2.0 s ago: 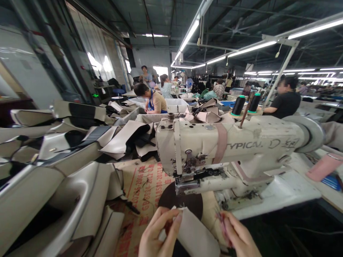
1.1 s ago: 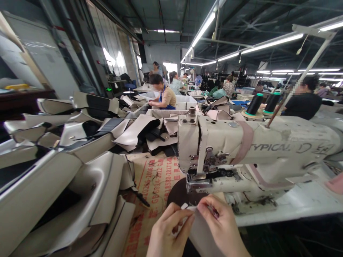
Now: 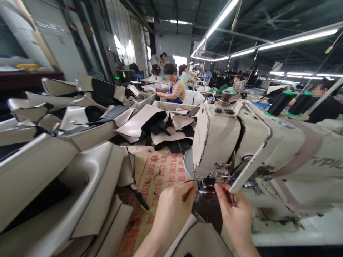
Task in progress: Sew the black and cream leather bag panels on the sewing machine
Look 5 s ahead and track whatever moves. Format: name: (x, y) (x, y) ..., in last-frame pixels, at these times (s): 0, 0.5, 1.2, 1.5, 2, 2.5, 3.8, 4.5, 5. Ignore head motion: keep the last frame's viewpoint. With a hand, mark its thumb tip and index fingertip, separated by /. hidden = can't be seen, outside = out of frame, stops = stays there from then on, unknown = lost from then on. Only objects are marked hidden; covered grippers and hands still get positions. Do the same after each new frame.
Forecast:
pink thread snips: (232, 198) (224, 192) (222, 193) (221, 194) (222, 194) (223, 194) (219, 200) (219, 204) (240, 225)
left hand: (194, 189)/(199, 194) (192, 188)/(196, 194) (192, 189)/(199, 189) (192, 190)/(198, 190) (192, 189)/(198, 190) (193, 189)/(199, 188) (192, 195)/(197, 186) (194, 184)/(196, 187) unknown
right hand: (218, 191)/(219, 189) (216, 187)/(217, 194) (215, 186)/(217, 193) (215, 186)/(216, 194) (217, 186)/(216, 193) (216, 187)/(216, 193) (217, 196)/(210, 192) (213, 198)/(209, 195) (211, 240)/(208, 248)

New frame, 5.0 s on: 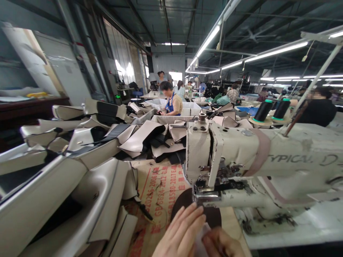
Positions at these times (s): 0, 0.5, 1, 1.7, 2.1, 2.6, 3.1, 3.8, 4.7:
pink thread snips: (230, 220) (253, 242) (232, 230) (217, 197) (216, 196) (215, 197) (214, 197) (214, 197) (212, 202)
black and cream leather bag: (202, 241) (218, 252) (211, 245) (196, 228) stops
right hand: (206, 236)/(207, 246) (235, 229)/(231, 238) (219, 219)/(215, 226) (212, 192)/(214, 194) (212, 192)/(213, 194) (210, 192)/(213, 193) (210, 192)/(214, 193) (210, 193)/(214, 193) (208, 195)/(209, 192)

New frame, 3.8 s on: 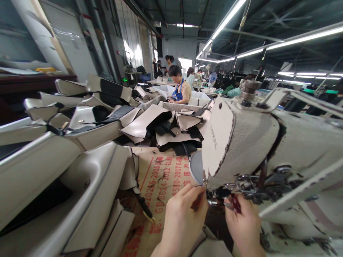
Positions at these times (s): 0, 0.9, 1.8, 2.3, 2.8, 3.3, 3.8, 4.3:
pink thread snips: (232, 204) (230, 211) (222, 208) (216, 204) (211, 203) (216, 210) outside (251, 244)
left hand: (201, 195)/(209, 196) (203, 196)/(209, 198) (201, 198)/(207, 198) (199, 197)/(207, 196) (198, 199)/(206, 196) (200, 196)/(207, 193) (216, 241)/(223, 245) (214, 221)/(212, 231)
right hand: (228, 200)/(231, 198) (225, 202)/(225, 197) (219, 197)/(219, 199) (219, 196)/(216, 197) (216, 196)/(214, 198) (219, 199)/(219, 193) (229, 248)/(218, 234) (230, 231)/(226, 239)

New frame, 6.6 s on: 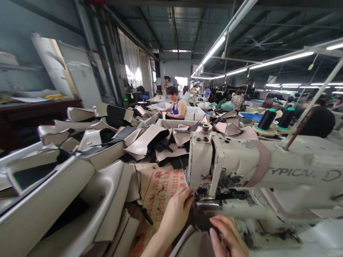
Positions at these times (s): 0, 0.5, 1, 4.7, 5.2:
pink thread snips: (224, 243) (217, 238) (208, 232) (256, 204) (256, 204)
black and cream leather bag: (195, 243) (191, 241) (187, 238) hidden outside
left hand: (193, 196)/(195, 200) (172, 190)/(173, 191) (187, 202)/(185, 213) unknown

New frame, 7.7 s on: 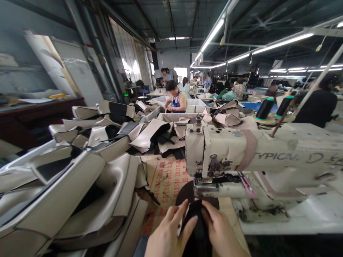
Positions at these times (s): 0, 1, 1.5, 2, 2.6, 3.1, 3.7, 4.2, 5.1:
black and cream leather bag: (193, 234) (185, 232) (191, 230) (191, 229) (186, 233) (185, 236) (185, 237) (180, 244) (178, 239)
right hand: (204, 211)/(195, 202) (200, 223)/(202, 222) (199, 219)/(200, 219) (198, 215)/(206, 221) (199, 209)/(198, 211) (199, 208)/(197, 209) (200, 206)/(199, 212) (201, 207)/(202, 214) (199, 209)/(200, 216)

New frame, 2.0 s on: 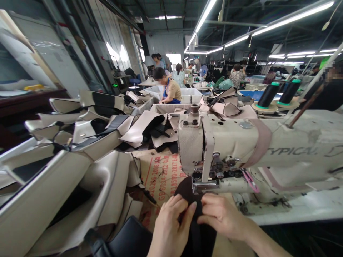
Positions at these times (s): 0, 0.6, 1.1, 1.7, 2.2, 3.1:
black and cream leather bag: (190, 238) (184, 244) (183, 248) (183, 248) (177, 256) (174, 251)
left hand: (193, 207)/(185, 224) (193, 204)/(189, 214) (185, 217)/(196, 216) (185, 216)/(193, 213) (175, 224)/(196, 226) (175, 231)/(165, 236)
right hand: (197, 222)/(206, 226) (198, 214)/(197, 216) (198, 213)/(196, 214) (199, 210)/(199, 215) (200, 211)/(202, 218) (198, 213)/(200, 220)

